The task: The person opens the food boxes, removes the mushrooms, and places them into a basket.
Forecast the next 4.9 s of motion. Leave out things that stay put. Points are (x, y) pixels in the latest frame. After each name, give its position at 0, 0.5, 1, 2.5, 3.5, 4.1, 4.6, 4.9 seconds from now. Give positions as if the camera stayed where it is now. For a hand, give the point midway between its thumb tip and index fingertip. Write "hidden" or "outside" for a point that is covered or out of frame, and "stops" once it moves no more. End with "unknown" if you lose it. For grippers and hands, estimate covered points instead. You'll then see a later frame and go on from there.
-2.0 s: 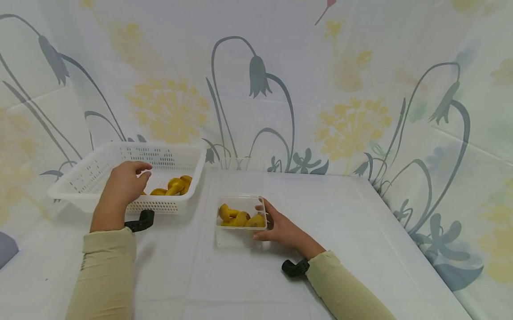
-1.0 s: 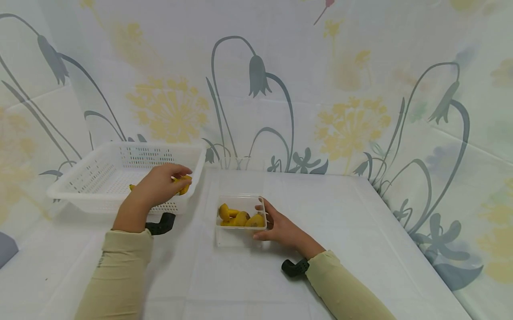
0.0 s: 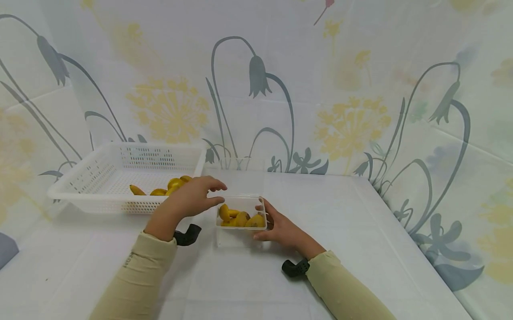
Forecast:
yellow-brown mushroom: (256, 220) (256, 220) (256, 220) (259, 220) (257, 218) (250, 212) (244, 207) (237, 203)
left hand: (228, 196) (240, 204) (250, 212) (263, 219) (263, 218) (256, 208) (248, 203) (242, 197)

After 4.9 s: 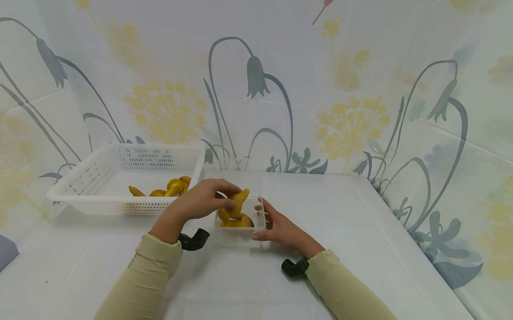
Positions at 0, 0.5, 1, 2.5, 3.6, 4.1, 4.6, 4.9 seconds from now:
yellow-brown mushroom: (236, 203) (225, 192) (209, 183) (182, 182) (182, 186) hidden hidden hidden
left hand: (241, 197) (228, 188) (211, 179) (183, 177) (187, 182) (193, 182) (200, 185) (204, 186)

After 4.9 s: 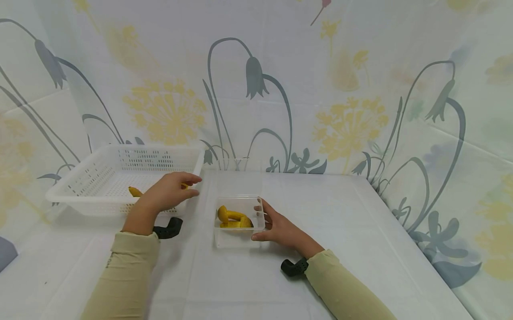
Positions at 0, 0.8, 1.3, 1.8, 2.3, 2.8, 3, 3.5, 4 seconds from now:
left hand: (204, 186) (221, 195) (231, 203) (234, 210) (231, 213) (233, 217) (233, 217) (238, 215) (238, 212)

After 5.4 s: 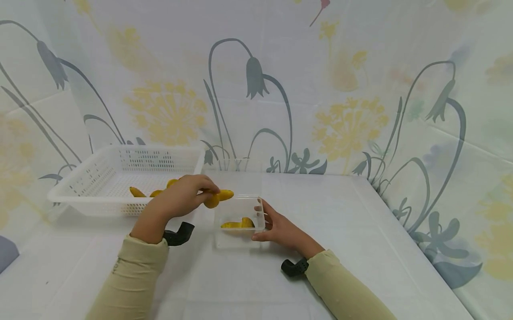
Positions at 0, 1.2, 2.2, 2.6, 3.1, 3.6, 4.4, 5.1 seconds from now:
yellow-brown mushroom: (217, 197) (185, 184) (166, 184) (162, 188) (156, 192) stops
left hand: (219, 196) (186, 181) (169, 179) (164, 181) (159, 184) (167, 182) (186, 183) (205, 190)

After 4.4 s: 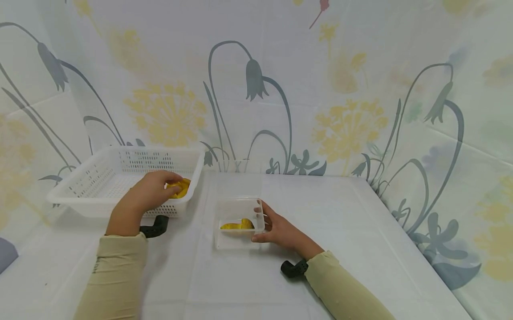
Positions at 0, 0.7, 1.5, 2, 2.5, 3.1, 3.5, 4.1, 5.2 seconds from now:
yellow-brown mushroom: (241, 225) (241, 225) (241, 225) (241, 225) (241, 225) (241, 225) (246, 224) (246, 221) (245, 211)
left hand: (186, 185) (205, 191) (227, 201) (239, 209) (246, 215) (255, 222) (256, 226) (254, 227) (253, 209)

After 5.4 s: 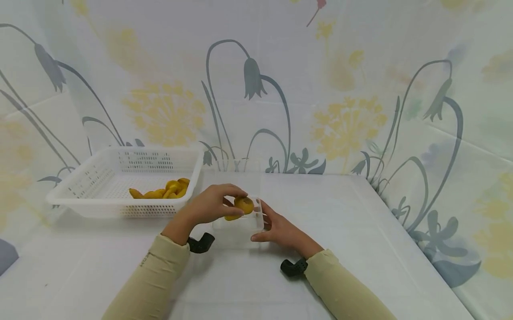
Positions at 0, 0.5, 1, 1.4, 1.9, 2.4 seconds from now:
yellow-brown mushroom: (240, 208) (227, 195) (208, 183) (190, 175) (175, 173) (173, 181)
left hand: (249, 204) (234, 192) (214, 179) (196, 171) (182, 167) (181, 173)

